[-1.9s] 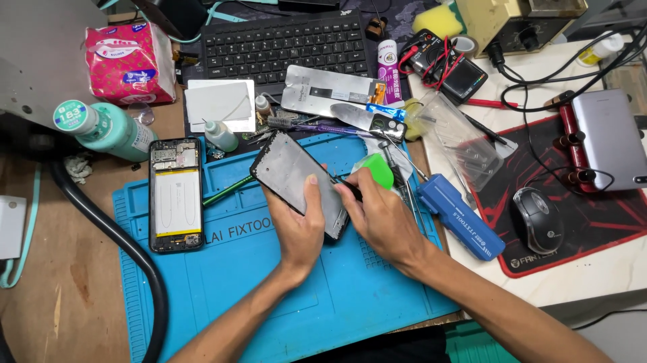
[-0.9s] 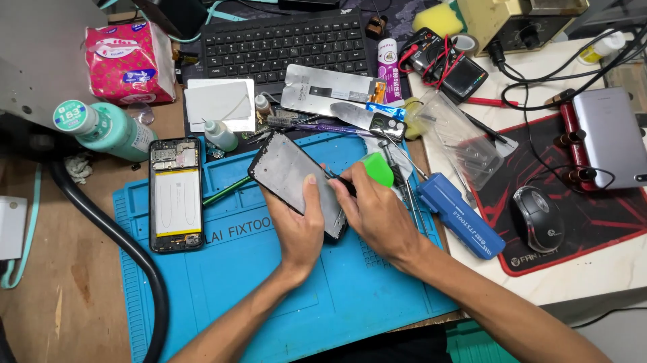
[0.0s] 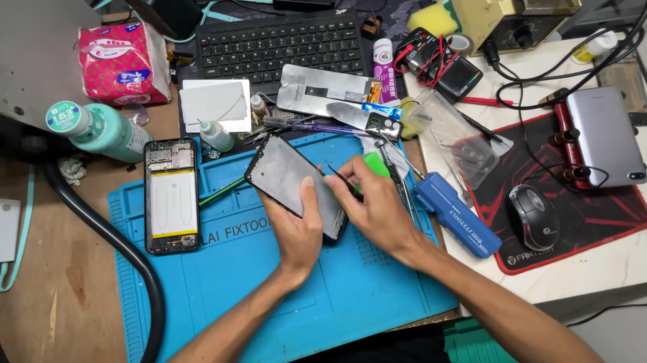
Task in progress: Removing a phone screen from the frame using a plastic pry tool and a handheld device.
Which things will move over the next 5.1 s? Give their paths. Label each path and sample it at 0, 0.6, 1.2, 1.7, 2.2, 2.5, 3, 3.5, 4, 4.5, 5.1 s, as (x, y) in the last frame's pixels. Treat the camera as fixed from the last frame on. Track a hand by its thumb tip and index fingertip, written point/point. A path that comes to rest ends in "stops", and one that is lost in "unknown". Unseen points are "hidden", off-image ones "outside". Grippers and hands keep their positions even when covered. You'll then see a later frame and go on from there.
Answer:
black curved tweezers: (354, 190) (359, 187) (349, 189) (348, 187) (347, 190) (349, 190) (353, 186) (359, 190) (368, 202) stops
left hand: (313, 180)/(282, 156) (313, 179)/(284, 156) (314, 180)/(284, 156) (313, 181)/(282, 158) (316, 182)/(285, 159) (318, 184)/(287, 161) (312, 184)/(283, 159) (318, 179)/(296, 151) (321, 174)/(304, 152) (320, 175)/(303, 156) (307, 173)/(293, 156)
right hand: (329, 179)/(338, 184) (337, 176)/(344, 187) (332, 189)/(340, 191) (329, 185)/(339, 188) (328, 184)/(336, 189) (328, 184)/(336, 188) (332, 175)/(341, 178) (339, 179)/(343, 182) (349, 189)/(350, 196) (349, 189)/(352, 195) (344, 190)/(347, 195)

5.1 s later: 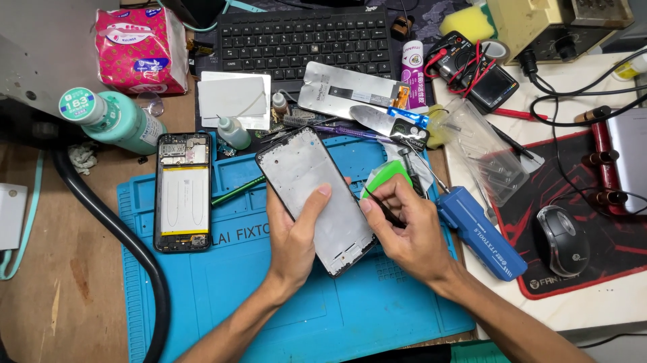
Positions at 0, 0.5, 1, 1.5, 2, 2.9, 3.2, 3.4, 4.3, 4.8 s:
black curved tweezers: (389, 215) (379, 205) (374, 199) (377, 204) (380, 211) stops
right hand: (367, 202)/(370, 207) (360, 199)/(368, 203) (354, 194)/(363, 199) (359, 198)/(367, 205) stops

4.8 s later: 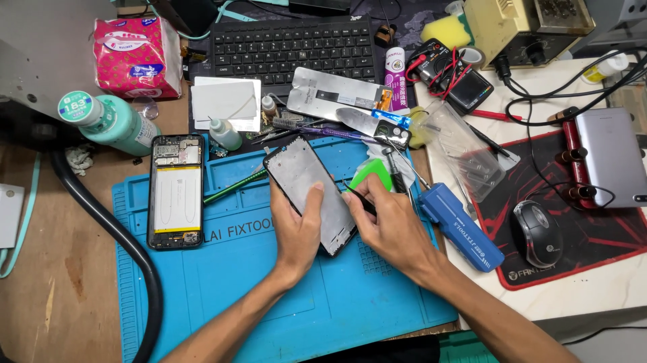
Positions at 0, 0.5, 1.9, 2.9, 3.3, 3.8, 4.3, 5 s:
phone frame with grey metal plate: (310, 196) (313, 195) (309, 196) (308, 191) (335, 206) (323, 199) (319, 195) (327, 199)
black curved tweezers: (367, 205) (370, 203) (363, 203) (365, 185) (375, 197) stops
blue handheld rotary tool with metal rod: (461, 227) (461, 227) (461, 227) (461, 227) (449, 221) (452, 220) (478, 222) (479, 214)
left hand: (321, 184)/(309, 160) (322, 188)/(306, 160) (319, 187)/(306, 160) (320, 171)/(318, 154) (303, 173)/(360, 184) (292, 173)/(348, 173) (290, 167)/(344, 171) (302, 171)/(353, 178)
right hand: (345, 197)/(353, 205) (347, 191)/(354, 201) (342, 199)/(351, 206) (366, 193)/(366, 179) (421, 209)/(449, 176) (426, 221)/(449, 186) (491, 187)/(453, 181) (441, 214)/(477, 190)

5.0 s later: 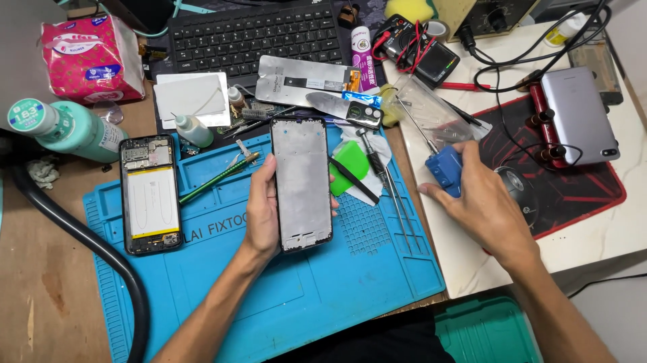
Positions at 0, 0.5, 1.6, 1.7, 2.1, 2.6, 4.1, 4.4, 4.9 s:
phone frame with grey metal plate: (302, 184) (302, 184) (283, 172) stops
blue handheld rotary tool with metal rod: (457, 184) (466, 184) (418, 198) (418, 199) (414, 200) stops
left hand: (272, 157)/(326, 160) (271, 157)/(325, 158) (260, 141)/(308, 158) (261, 141)/(304, 161) (270, 144)/(306, 171) stops
right hand: (418, 186)/(451, 159) (436, 182)/(453, 164) (391, 213)/(389, 169) (391, 215)/(392, 168) (386, 215)/(388, 171) stops

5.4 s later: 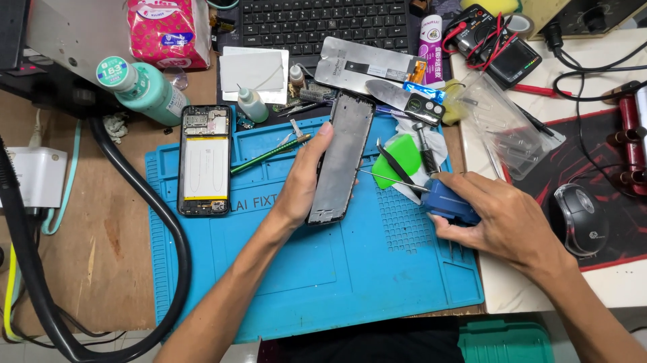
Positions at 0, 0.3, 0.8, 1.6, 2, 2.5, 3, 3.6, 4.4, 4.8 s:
left hand: (329, 129)/(360, 151) (327, 127)/(362, 152) (325, 125)/(361, 151) (320, 123)/(361, 149) (321, 122)/(360, 148) (318, 124)/(357, 146) (316, 124)/(359, 144) (322, 126)/(361, 152) (324, 132)/(356, 124) (326, 132)/(359, 118)

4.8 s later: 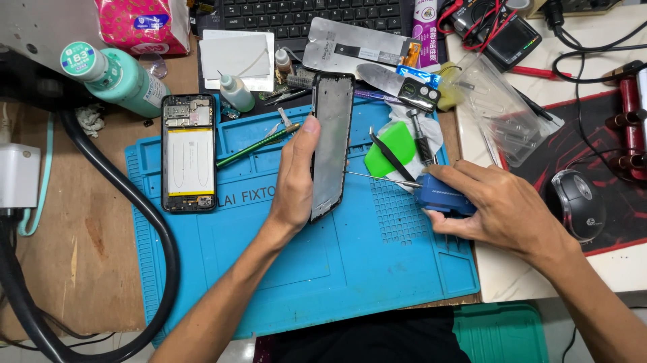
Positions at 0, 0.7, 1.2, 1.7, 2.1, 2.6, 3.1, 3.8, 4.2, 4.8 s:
left hand: (313, 122)/(349, 107) (306, 122)/(353, 130) (303, 123)/(351, 124) (296, 120)/(349, 123) (311, 123)/(352, 110) (312, 125)/(344, 108) (309, 123)/(356, 126) (299, 123)/(341, 105) (304, 122)/(350, 120) (306, 125)/(343, 105)

